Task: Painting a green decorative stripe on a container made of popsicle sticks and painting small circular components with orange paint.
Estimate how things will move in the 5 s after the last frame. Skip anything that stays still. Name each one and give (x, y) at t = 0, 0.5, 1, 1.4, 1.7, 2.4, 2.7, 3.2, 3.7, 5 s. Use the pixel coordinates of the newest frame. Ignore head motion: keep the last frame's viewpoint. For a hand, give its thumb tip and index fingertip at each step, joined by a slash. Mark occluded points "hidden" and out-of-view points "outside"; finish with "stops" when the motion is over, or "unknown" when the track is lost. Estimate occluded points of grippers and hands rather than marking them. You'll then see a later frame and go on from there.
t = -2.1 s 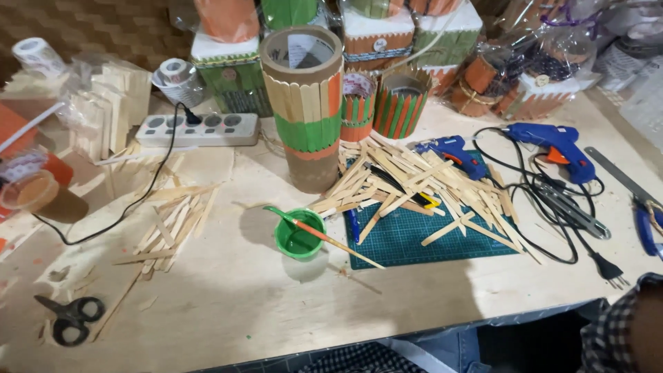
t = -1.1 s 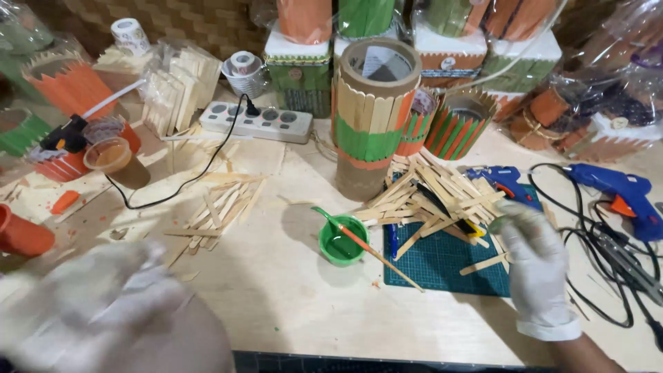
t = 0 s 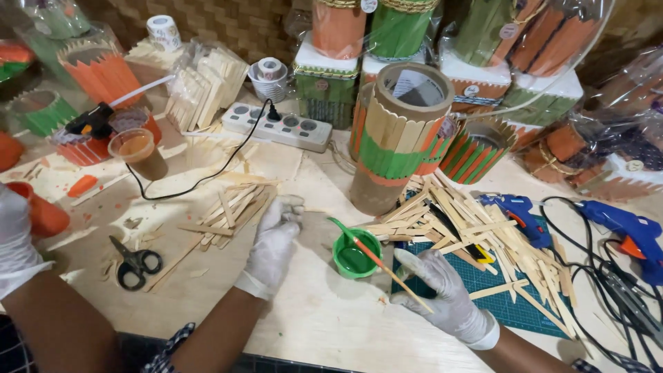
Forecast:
paintbrush with orange-stained handle: (378, 263) (413, 244) (475, 246) (451, 230) (434, 230) (433, 233) (435, 239) (425, 237) (416, 239) (458, 232)
left hand: (296, 232)/(300, 203) (354, 297)/(361, 233) (367, 288)/(362, 237) (367, 287)/(355, 236) (366, 286)/(353, 239) (368, 284)/(348, 236) (368, 283)/(349, 237) (367, 283)/(348, 235) (368, 281)/(347, 234) (363, 289)/(351, 232)
right hand: (390, 300)/(401, 253) (426, 280)/(419, 252) (527, 297)/(494, 260) (480, 272)/(460, 245) (457, 270)/(442, 245) (447, 271)/(439, 249) (446, 275)/(435, 251) (427, 271)/(422, 244) (417, 278)/(415, 248) (456, 266)/(444, 245)

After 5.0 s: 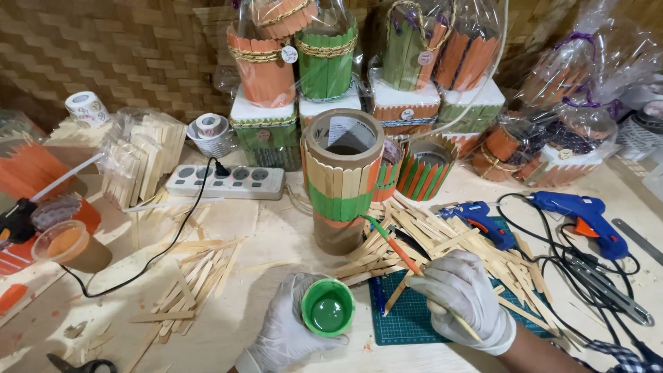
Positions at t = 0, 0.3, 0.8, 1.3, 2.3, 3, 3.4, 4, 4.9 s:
small green paint cup: (327, 308) (327, 306) (326, 307) (327, 307) (323, 303) (312, 292) (278, 266) (284, 254) (293, 259)
paintbrush with orange-stained handle: (420, 275) (424, 271) (418, 267) (413, 273) (419, 271) (407, 271) (425, 282) (434, 266) (452, 264)
left hand: (347, 341)/(322, 280) (345, 342)/(322, 280) (347, 339)/(321, 281) (348, 338)/(321, 282) (346, 326)/(323, 278) (339, 303)/(314, 271) (239, 254)/(270, 239) (307, 270)/(276, 236) (314, 276)/(286, 250)
right hand: (430, 300)/(415, 279) (433, 300)/(418, 274) (424, 291)/(415, 268) (422, 296)/(409, 275) (429, 298)/(415, 273) (415, 293)/(404, 271) (442, 305)/(419, 285) (457, 295)/(435, 268) (470, 288)/(447, 263)

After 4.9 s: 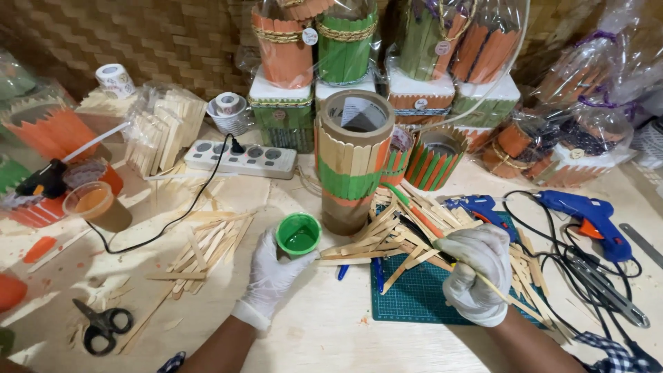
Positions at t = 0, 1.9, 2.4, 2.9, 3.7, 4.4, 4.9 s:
paintbrush with orange-stained handle: (448, 245) (373, 239) (391, 243) (411, 248) (390, 252) (435, 259) (380, 294)
clear plastic cup of orange-brown liquid: (97, 206) (97, 206) (97, 206) (98, 195) (97, 192) (326, 307) (333, 304)
left hand: (317, 253)/(292, 227) (320, 265)/(305, 226) (172, 192)/(97, 185) (132, 185)/(53, 196) (134, 173)/(62, 174) (356, 338)/(311, 256) (361, 322)/(320, 259)
right hand: (462, 267)/(443, 244) (385, 247)/(377, 229) unknown

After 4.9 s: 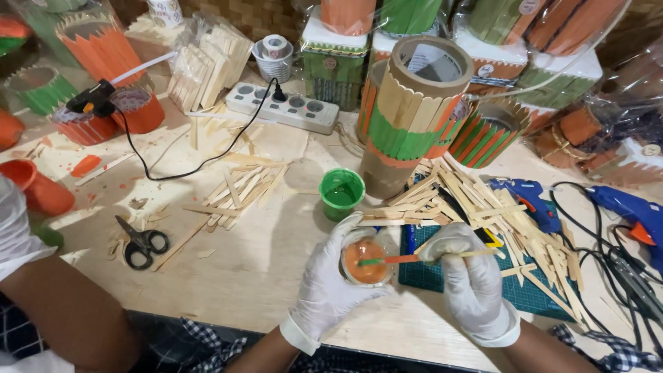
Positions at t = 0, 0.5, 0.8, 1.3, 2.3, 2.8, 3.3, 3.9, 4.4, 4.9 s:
paintbrush with orange-stained handle: (423, 257) (392, 252) (394, 251) (395, 238) (415, 230) (396, 244) (405, 243) (408, 242) (431, 241) (436, 256)
left hand: (391, 283)/(358, 216) (387, 291)/(366, 237) (387, 281)/(367, 240) (386, 285)/(367, 238) (381, 277)/(357, 225) (387, 282)/(363, 232) (383, 286)/(360, 230) (382, 292)/(352, 235) stops
right hand: (448, 256)/(431, 256) (382, 251)/(363, 251) (370, 255)/(369, 264) (382, 243)/(374, 242) (429, 219)/(429, 218) (381, 253)/(380, 239) (414, 230)/(414, 230) (423, 233)/(464, 250) (455, 233)/(446, 235) (458, 257)/(448, 251)

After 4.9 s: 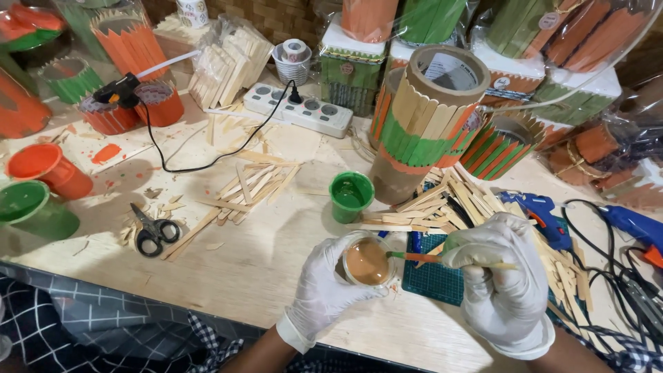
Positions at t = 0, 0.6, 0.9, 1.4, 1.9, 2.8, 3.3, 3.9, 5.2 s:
paintbrush with orange-stained handle: (448, 260) (401, 257) (400, 256) (425, 246) (418, 242) (445, 242) (456, 258) (454, 255) (441, 259)
right hand: (470, 262)/(459, 255) (399, 261)/(379, 260) (389, 263)/(381, 262) (444, 230)/(441, 231) (442, 236)/(475, 231) (471, 232)/(485, 237) (486, 254)/(525, 267) (483, 246)/(473, 250) (482, 272)/(464, 268)

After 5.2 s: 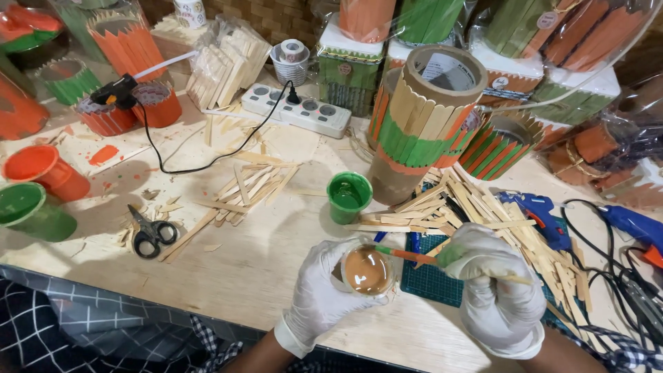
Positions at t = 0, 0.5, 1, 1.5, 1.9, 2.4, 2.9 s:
paintbrush with orange-stained handle: (440, 262) (433, 258) (476, 261) (529, 236) (529, 253) (513, 254) (496, 243)
clear plastic cup of orange-brown liquid: (367, 271) (368, 272) (372, 267) (407, 238) (409, 241) (403, 247) (407, 254)
left hand: (389, 296)/(366, 243) (390, 297)/(366, 241) (394, 296)/(376, 241) (424, 268)/(413, 213) (431, 272)/(423, 221) (419, 275)/(411, 225) (419, 282)/(409, 226)
right hand: (481, 275)/(463, 271) (467, 269)/(448, 267) (528, 287)/(506, 278) (587, 233)/(572, 232) (587, 263)/(564, 263) (560, 264)/(542, 258) (534, 247)/(523, 240)

